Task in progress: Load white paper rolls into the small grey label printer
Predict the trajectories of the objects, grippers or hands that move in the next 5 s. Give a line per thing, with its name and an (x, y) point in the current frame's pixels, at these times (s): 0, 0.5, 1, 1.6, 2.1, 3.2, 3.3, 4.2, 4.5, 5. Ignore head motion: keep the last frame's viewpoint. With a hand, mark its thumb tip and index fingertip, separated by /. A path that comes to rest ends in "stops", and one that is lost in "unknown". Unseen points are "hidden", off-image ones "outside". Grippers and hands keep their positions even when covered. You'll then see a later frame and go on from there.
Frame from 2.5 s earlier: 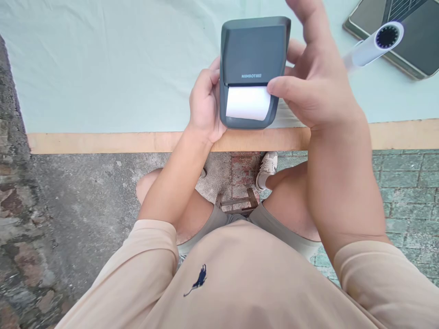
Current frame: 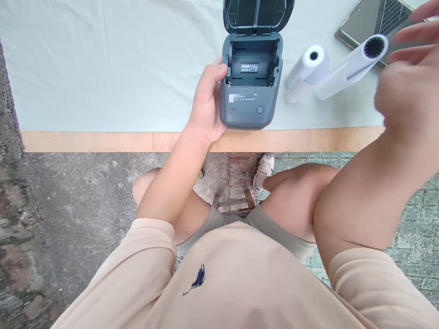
white paper roll with wide black core: (353, 68) (314, 73) (263, 79) (243, 80) (247, 107) (262, 82) (259, 83) (331, 69) (358, 63) (358, 63)
left hand: (222, 64)/(240, 60) (227, 64)/(244, 60) (239, 74)/(253, 58) (234, 71)/(244, 58) (233, 73)/(252, 48) (212, 64)/(231, 76) (212, 62)/(235, 77) (228, 67)/(242, 59) (230, 66)/(239, 52) (234, 67)/(251, 44)

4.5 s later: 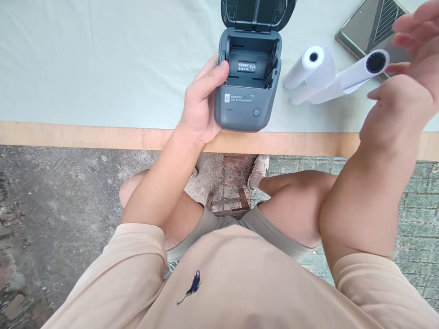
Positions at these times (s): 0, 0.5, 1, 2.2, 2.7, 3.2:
white paper roll with narrow core: (305, 69) (299, 67) (292, 32) (249, 83) (250, 107) (250, 108)
left hand: (225, 63)/(235, 50) (230, 65)/(248, 41) (235, 65)/(245, 46) (241, 91)/(245, 45) (244, 79)/(241, 40) (221, 71)/(239, 48)
right hand: (377, 76)/(412, 20) (300, 79)/(309, 42) (297, 66)/outside outside (258, 72)/(271, 29) (272, 65)/(271, 21)

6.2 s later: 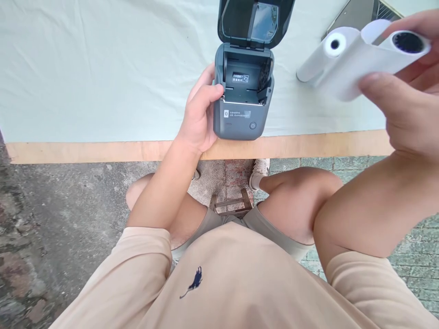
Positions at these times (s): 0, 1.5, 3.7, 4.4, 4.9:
white paper roll with wide black core: hidden (229, 126) (393, 73) (354, 95) (334, 106)
left hand: (223, 81)/(240, 64) (213, 77)/(235, 64) (212, 78)/(232, 68) (205, 81)/(222, 74) (208, 81)/(224, 72)

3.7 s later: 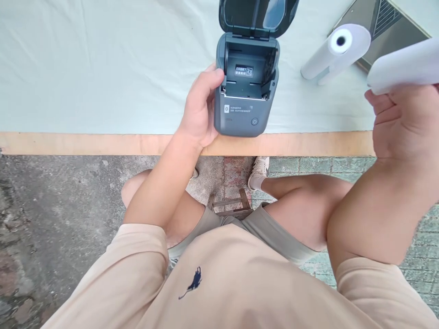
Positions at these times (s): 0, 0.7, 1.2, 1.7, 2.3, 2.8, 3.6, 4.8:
small grey label printer: (246, 85) (246, 82) (247, 84) (241, 86) (232, 86) (242, 85) (241, 82) (244, 90)
white paper roll with narrow core: (329, 55) (329, 55) (329, 54) (270, 43) (239, 73) (244, 95) (247, 106) (253, 84)
white paper roll with wide black core: (405, 66) (363, 90) (344, 98) stops
left hand: (217, 69)/(238, 61) (210, 73)/(226, 68) (213, 73)/(229, 66) (224, 72)/(237, 62) (213, 69)/(220, 77) (236, 102)/(236, 60) (207, 70)/(228, 80) (230, 79)/(242, 67)
right hand: (389, 94)/(428, 61) (347, 109)/(389, 51) (329, 71)/(348, 23) (275, 72)/(278, 17) (251, 92)/(250, 81) unknown

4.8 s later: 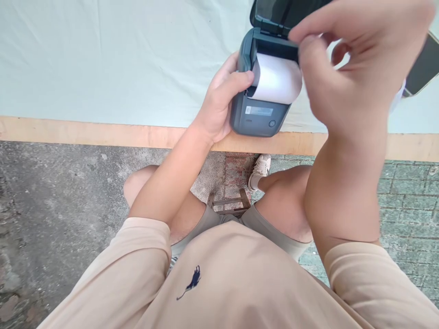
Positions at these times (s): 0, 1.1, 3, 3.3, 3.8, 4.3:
white paper roll with narrow core: (276, 78) (360, 30) (330, 62) (330, 62) (330, 62) hidden
white paper roll with wide black core: (399, 93) hidden (330, 27) (292, 57) (269, 74) (274, 64)
left hand: (253, 70)/(266, 59) (239, 61)/(253, 55) (250, 68)/(260, 53) (253, 68)/(261, 57) (251, 63)/(260, 55) (251, 63)/(259, 57)
right hand: (316, 47)/(289, 48) (347, 42)/(352, 12) (339, 38)/outside (292, 79)/(288, 40) (294, 76)/(289, 54) (306, 66)/(306, 43)

